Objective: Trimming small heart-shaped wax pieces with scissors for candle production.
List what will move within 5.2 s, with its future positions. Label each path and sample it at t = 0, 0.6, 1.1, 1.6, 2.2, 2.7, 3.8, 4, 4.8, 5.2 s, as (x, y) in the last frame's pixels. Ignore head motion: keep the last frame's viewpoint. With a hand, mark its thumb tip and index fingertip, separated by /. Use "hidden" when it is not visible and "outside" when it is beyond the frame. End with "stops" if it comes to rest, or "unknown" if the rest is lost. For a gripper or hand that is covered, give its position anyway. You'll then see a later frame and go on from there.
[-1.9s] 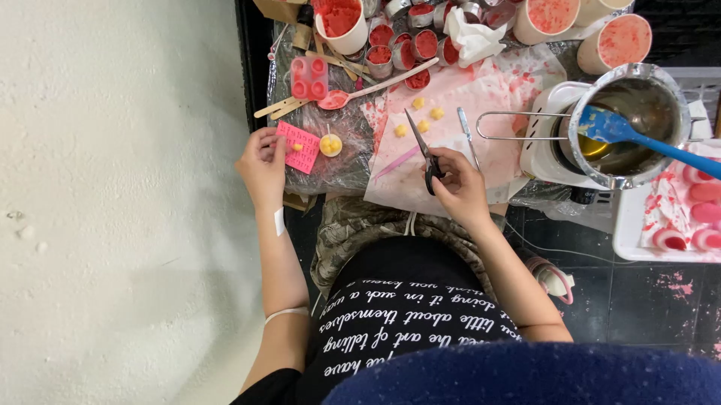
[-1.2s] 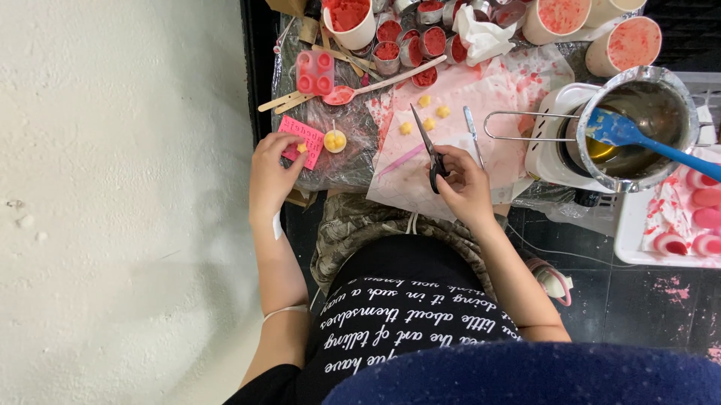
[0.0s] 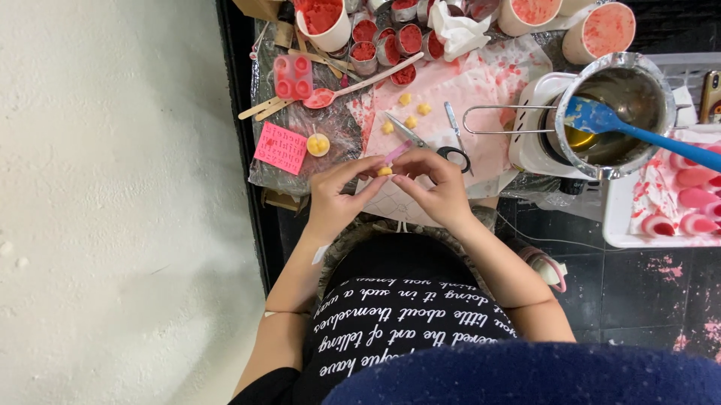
black-handled scissors: (426, 145) (426, 145) (426, 145) (426, 145) (426, 145) (426, 145) (439, 153) (449, 165) (588, 206) (588, 196)
small yellow wax star: (384, 171) (395, 174) (402, 168) (401, 169) (401, 170) (335, 166) (287, 141) stops
small yellow wax star: (388, 127) (388, 127) (388, 127) (388, 127) (388, 127) (388, 127) hidden hidden (627, 123) (637, 127)
left hand: (383, 177)/(380, 157) (391, 179)/(392, 167) (397, 178)/(394, 163) (396, 176)/(396, 156) (399, 177)/(399, 159) (336, 166)/(326, 153) (380, 141)/(384, 124) (381, 133)/(390, 116) (612, 140)/(631, 113) (620, 137)/(629, 118)
right hand: (396, 180)/(398, 164) (403, 178)/(402, 168) (411, 176)/(408, 162) (411, 173)/(413, 154) (409, 173)/(410, 153) (422, 160)/(427, 145) (450, 177)/(460, 158) (464, 186)/(474, 165) (548, 233)/(560, 201) (545, 222)/(561, 193)

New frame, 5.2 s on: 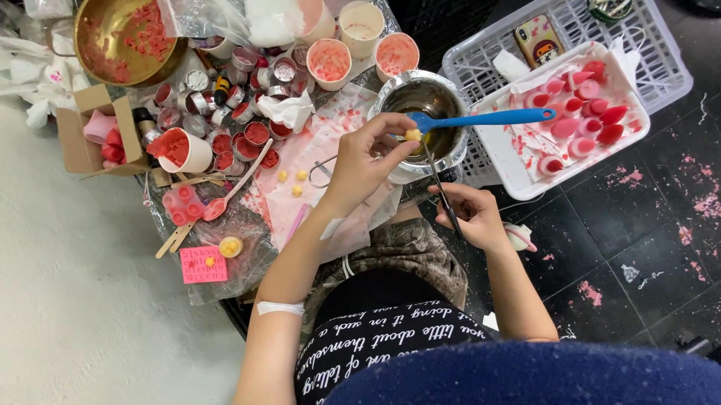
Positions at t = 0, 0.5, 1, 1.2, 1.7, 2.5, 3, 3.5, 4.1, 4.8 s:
left hand: (414, 145)/(412, 127) (415, 142)/(413, 124) (412, 143)/(414, 124) (408, 141)/(414, 119) (405, 142)/(418, 123) (404, 144)/(413, 109) (404, 140)/(409, 127) (401, 130)/(415, 114) (409, 139)/(409, 115) (410, 145)/(413, 126)

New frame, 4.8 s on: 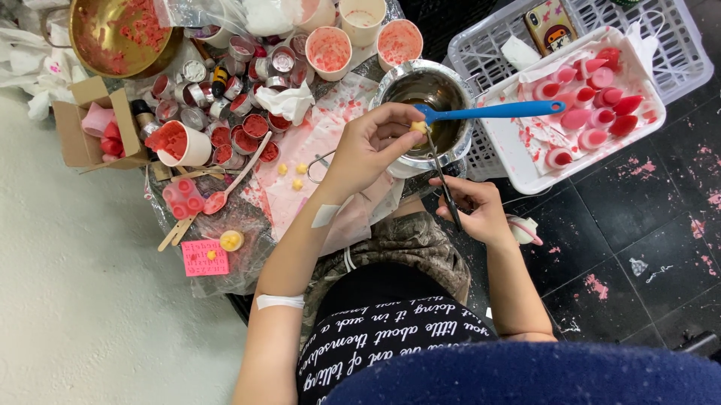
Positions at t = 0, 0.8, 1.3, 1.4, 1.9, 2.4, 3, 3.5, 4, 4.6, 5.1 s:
left hand: (416, 138)/(420, 118) (410, 134)/(419, 114) (409, 133)/(418, 113) (409, 133)/(418, 113) (409, 135)/(418, 114) (412, 134)/(422, 113) (413, 133)/(421, 105) (408, 129)/(415, 109) (407, 130)/(414, 110) (416, 133)/(416, 113) (425, 133)/(433, 104)

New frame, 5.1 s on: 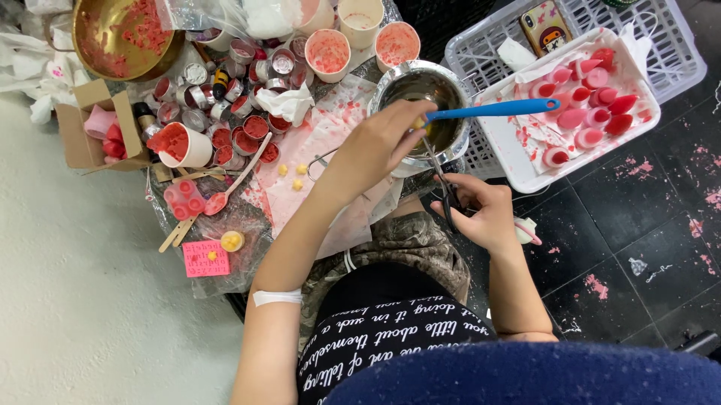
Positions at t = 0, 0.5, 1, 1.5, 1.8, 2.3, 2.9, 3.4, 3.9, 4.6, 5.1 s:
black-handled scissors: (442, 180) (450, 178) (458, 167) (449, 181) stops
left hand: (422, 133)/(430, 105) (416, 126)/(423, 79) (417, 133)/(409, 78) (408, 135)/(393, 82) (403, 137)/(408, 101) (402, 138)/(412, 109) (409, 141)/(418, 114) (409, 143)/(419, 118) (410, 138)/(416, 93) (409, 136)/(412, 94) (411, 139)/(417, 101)

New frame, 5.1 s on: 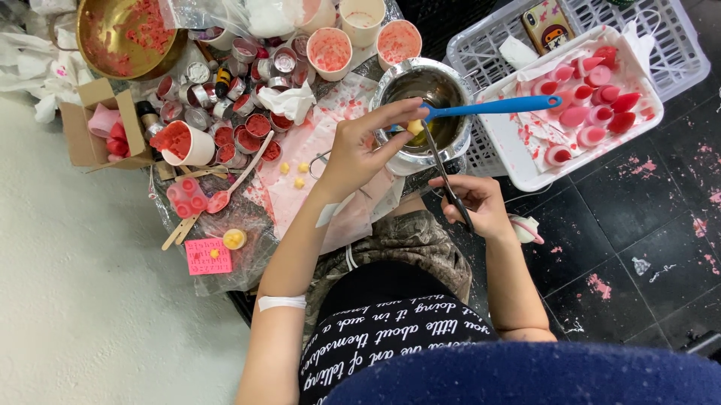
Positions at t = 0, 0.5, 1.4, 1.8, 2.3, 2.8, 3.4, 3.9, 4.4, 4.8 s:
left hand: (412, 136)/(418, 97) (410, 136)/(419, 96) (413, 140)/(414, 103) (415, 140)/(416, 103) (416, 140)/(420, 114) stops

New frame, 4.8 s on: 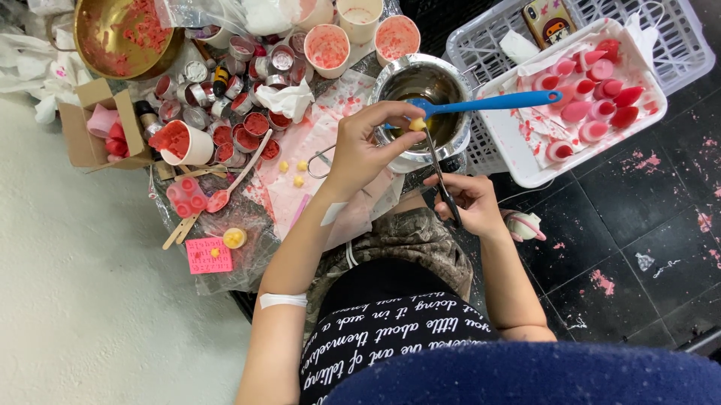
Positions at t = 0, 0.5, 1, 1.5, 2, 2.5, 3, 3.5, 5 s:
black-handled scissors: (439, 175) (443, 173) (441, 173) (439, 174) (367, 202) (335, 190) stops
small yellow wax star: (417, 124) (412, 127) (406, 121) (371, 147) (310, 208) (313, 207) (336, 206) (338, 210) (337, 213)
left hand: (419, 137)/(418, 112) (418, 138)/(416, 116) (417, 137)/(418, 108) (390, 159)/(375, 134) (320, 213)/(307, 192) (322, 212)/(310, 188) (329, 215)/(326, 193) (333, 218)/(329, 204) (332, 220)/(328, 207)
right hand: (434, 206)/(430, 182) (442, 204)/(434, 178) (439, 206)/(433, 179) (430, 201)/(442, 170) (384, 216)/(376, 193) (340, 215)/(330, 204) (350, 202)/(345, 196) (347, 214)/(341, 201) (344, 214)/(339, 205)

